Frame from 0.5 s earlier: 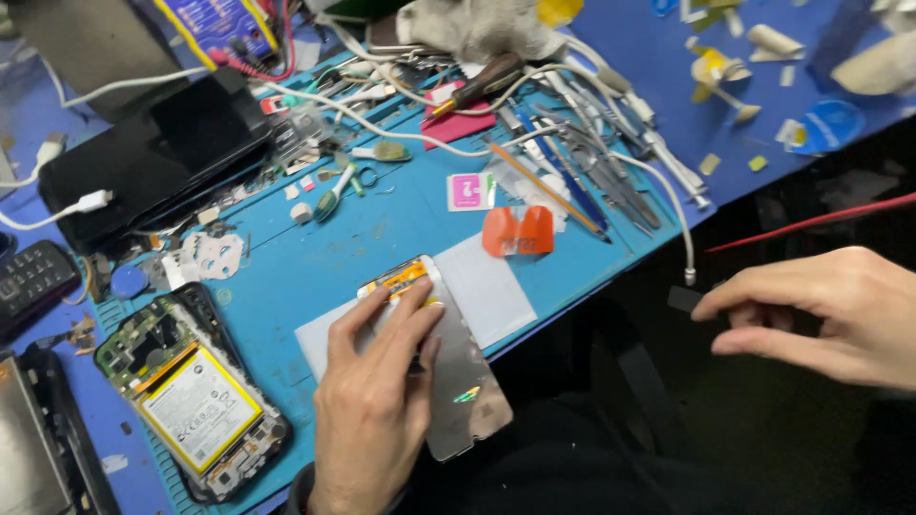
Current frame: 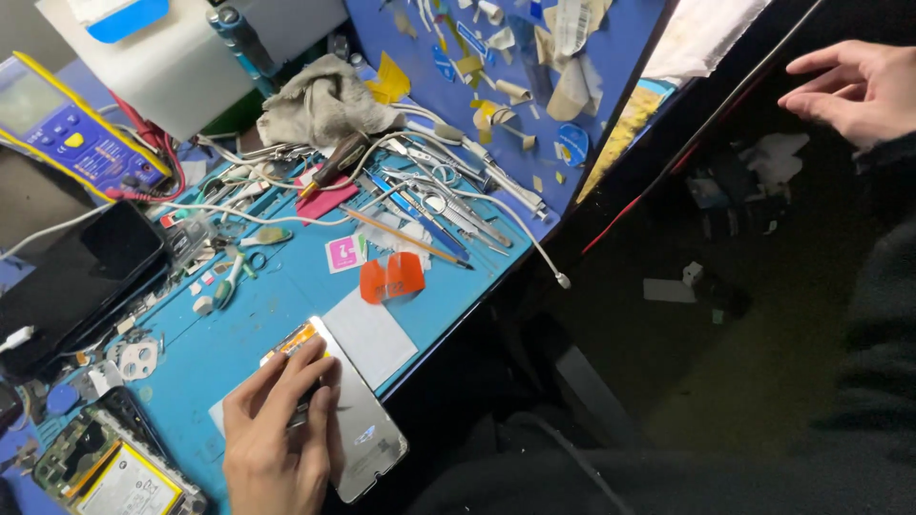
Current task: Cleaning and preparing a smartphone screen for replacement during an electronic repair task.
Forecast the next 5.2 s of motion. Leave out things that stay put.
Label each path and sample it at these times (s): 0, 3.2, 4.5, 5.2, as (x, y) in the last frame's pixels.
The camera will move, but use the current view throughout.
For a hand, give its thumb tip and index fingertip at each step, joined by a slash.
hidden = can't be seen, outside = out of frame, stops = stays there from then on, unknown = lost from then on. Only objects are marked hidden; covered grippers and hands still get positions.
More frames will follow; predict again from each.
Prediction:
left hand: (329, 389)/(326, 362) (291, 391)/(273, 349) (296, 404)/(292, 344) (300, 391)/(289, 342)
right hand: (796, 100)/(798, 70) (445, 131)/(441, 73) (454, 181)/(453, 165) (433, 180)/(431, 163)

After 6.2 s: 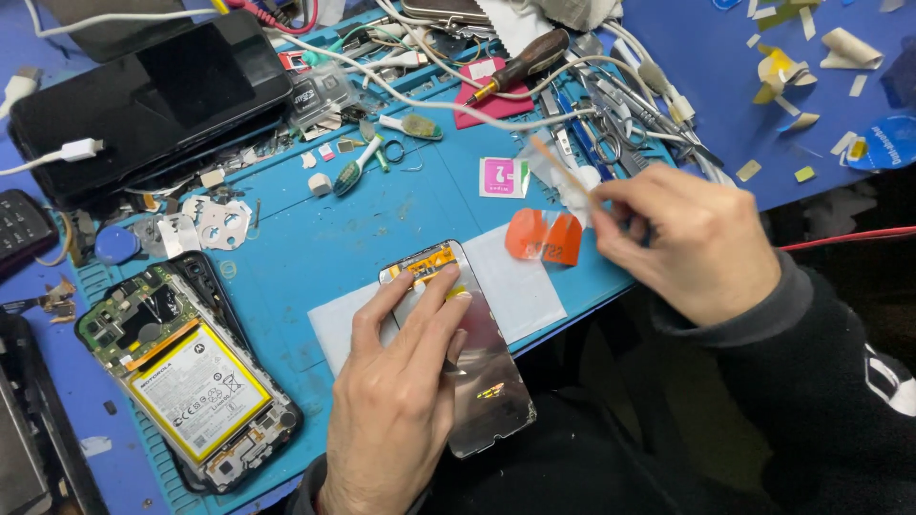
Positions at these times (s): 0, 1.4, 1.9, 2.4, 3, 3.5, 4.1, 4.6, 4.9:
brown-handled screwdriver: (524, 66) outside hidden hidden outside outside outside hidden hidden
grey rag: (580, 11) (580, 11) (580, 11) outside outside (494, 13) (502, 3) (487, 8) outside
thin orange stick tool: (572, 179) (571, 152) stops
white zigzag-edged wipe: (515, 23) (515, 23) (515, 23) (516, 35) (507, 42) (510, 44) (516, 48) (500, 42) (505, 46)
right hand: (593, 226)/(597, 201) outside outside outside outside outside outside outside (515, 0)/outside

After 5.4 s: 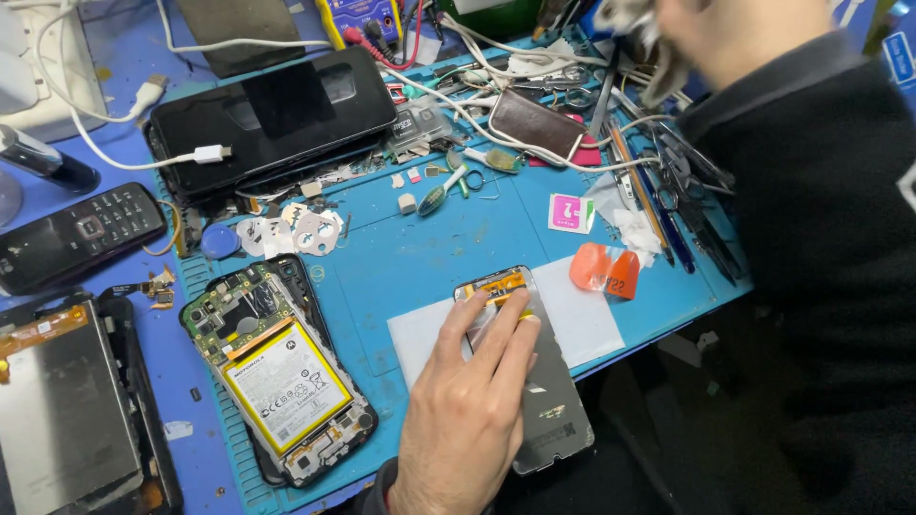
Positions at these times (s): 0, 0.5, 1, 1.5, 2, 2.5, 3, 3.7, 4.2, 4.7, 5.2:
grey rag: (625, 52) (640, 62) (657, 72) (651, 124) (651, 124) hidden hidden hidden hidden hidden hidden
curved black tweezers: hidden hidden hidden (609, 79) (628, 215) (531, 289) (525, 293) (533, 291) (524, 287) (520, 287) (528, 284)
left hand: (525, 366)/(528, 319) (509, 380)/(533, 316) (516, 375)/(527, 322) (529, 405)/(532, 362) (506, 396)/(510, 351) (483, 376)/(485, 326) stops

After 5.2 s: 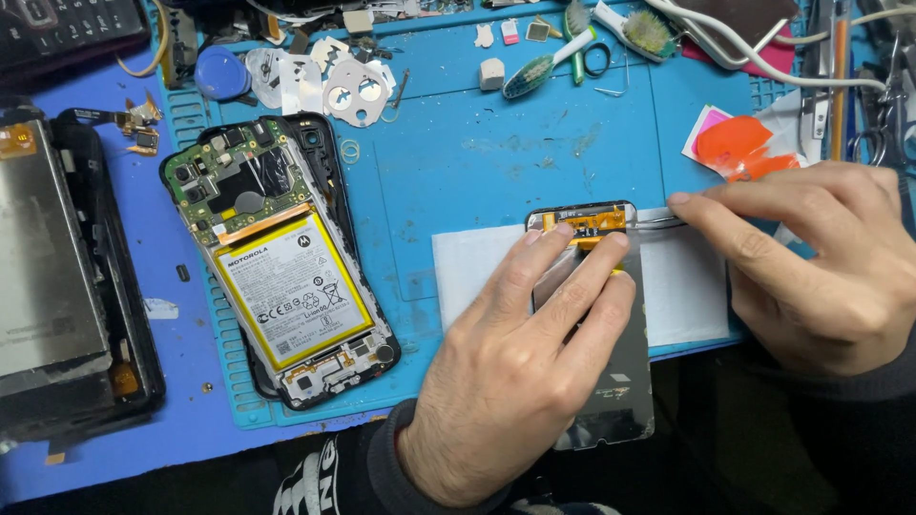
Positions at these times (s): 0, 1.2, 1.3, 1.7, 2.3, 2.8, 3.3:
curved black tweezers: (670, 222) (662, 220) (662, 220) (682, 214) (660, 220) (679, 207) (703, 217)
right hand: (740, 245)/(682, 200) (719, 243)/(672, 202) (723, 244)/(672, 199) (757, 225)/(695, 189) (721, 239)/(670, 204) (757, 235)/(692, 186) (760, 220)/(708, 197)

